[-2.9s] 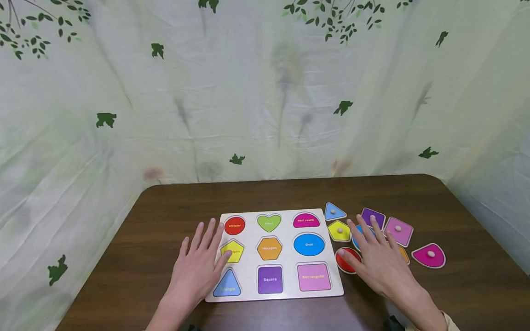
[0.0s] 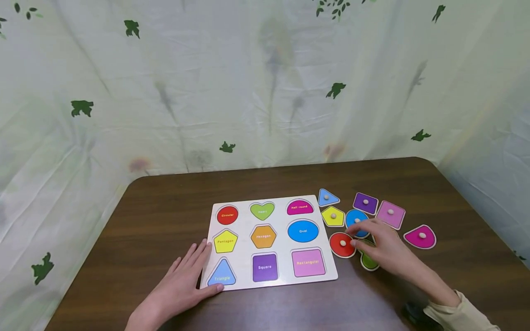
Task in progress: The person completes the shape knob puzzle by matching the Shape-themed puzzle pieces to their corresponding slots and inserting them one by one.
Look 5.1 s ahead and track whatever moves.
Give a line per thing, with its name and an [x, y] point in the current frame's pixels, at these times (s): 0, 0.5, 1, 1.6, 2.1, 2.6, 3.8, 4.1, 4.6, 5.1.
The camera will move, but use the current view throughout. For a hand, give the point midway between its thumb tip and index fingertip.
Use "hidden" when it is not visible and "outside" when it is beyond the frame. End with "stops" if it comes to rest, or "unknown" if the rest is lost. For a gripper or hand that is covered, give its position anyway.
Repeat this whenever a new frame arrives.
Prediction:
red circle puzzle piece: [343, 245] [343, 245] [343, 245] [343, 245] [343, 244] [341, 240] [327, 221] [317, 217] [305, 214] [296, 209]
right hand: [340, 240] [336, 245] [335, 245] [334, 246] [336, 246] [335, 242] [319, 221] [310, 218] [297, 215] [288, 210]

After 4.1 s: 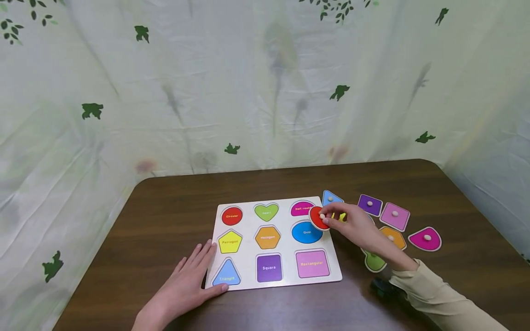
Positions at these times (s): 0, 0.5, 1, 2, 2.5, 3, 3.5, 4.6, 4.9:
red circle puzzle piece: [321, 218] [309, 215] [300, 210] [272, 205] [260, 204] [246, 205] [235, 210] [230, 216] [230, 215]
right hand: [314, 219] [301, 216] [292, 211] [265, 206] [253, 205] [240, 206] [228, 209] [221, 211] [223, 208]

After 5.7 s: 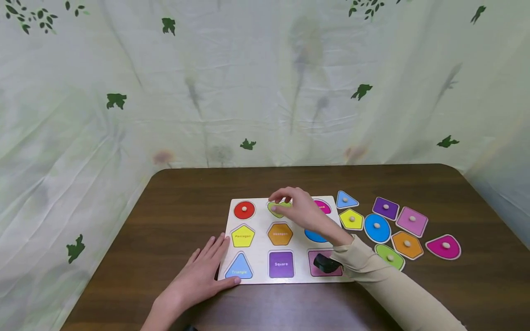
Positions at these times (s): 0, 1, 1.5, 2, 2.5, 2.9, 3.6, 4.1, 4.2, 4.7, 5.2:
yellow pentagon puzzle piece: [351, 220] [351, 220] [351, 220] [351, 220] [352, 220] [352, 218] [346, 213] [335, 212] [332, 212] [317, 214] [303, 216]
right hand: [263, 205] [316, 212] [336, 214] [343, 216] [343, 219] [344, 218] [338, 213] [328, 213] [325, 213] [309, 215] [294, 217]

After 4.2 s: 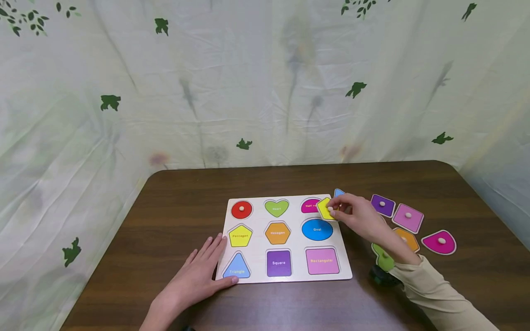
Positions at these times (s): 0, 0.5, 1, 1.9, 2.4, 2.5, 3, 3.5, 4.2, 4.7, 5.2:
yellow pentagon puzzle piece: [328, 210] [313, 212] [299, 214] [275, 219] [262, 220] [259, 221] [249, 224] [241, 231] [239, 236] stops
right hand: [321, 211] [306, 214] [290, 216] [267, 221] [255, 222] [252, 222] [242, 225] [234, 230] [230, 235] [231, 231] [247, 223]

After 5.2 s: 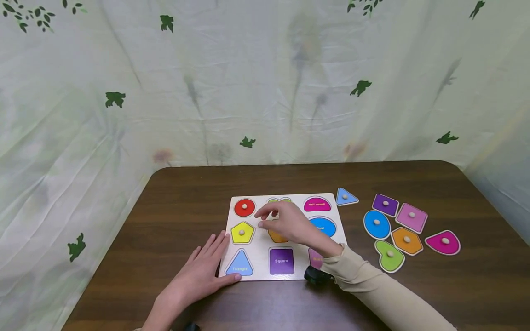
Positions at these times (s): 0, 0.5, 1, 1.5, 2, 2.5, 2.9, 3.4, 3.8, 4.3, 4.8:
blue oval puzzle piece: [377, 224] [377, 224] [377, 224] [377, 224] [377, 224] [377, 224] [378, 224] [372, 223] [365, 221] [355, 218] [346, 219]
right hand: [250, 221] [275, 217] [299, 214] [330, 214] [357, 217] [367, 223] [367, 224] [364, 222] [358, 221] [349, 218] [339, 219]

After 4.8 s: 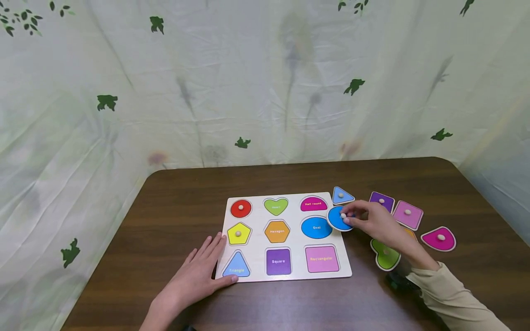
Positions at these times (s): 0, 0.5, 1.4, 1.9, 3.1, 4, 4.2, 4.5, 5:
blue oval puzzle piece: [341, 218] [329, 220] [316, 225] stops
right hand: [335, 218] [323, 220] [311, 225] [309, 226] [308, 226] [327, 205] [329, 202] [332, 196] [333, 194]

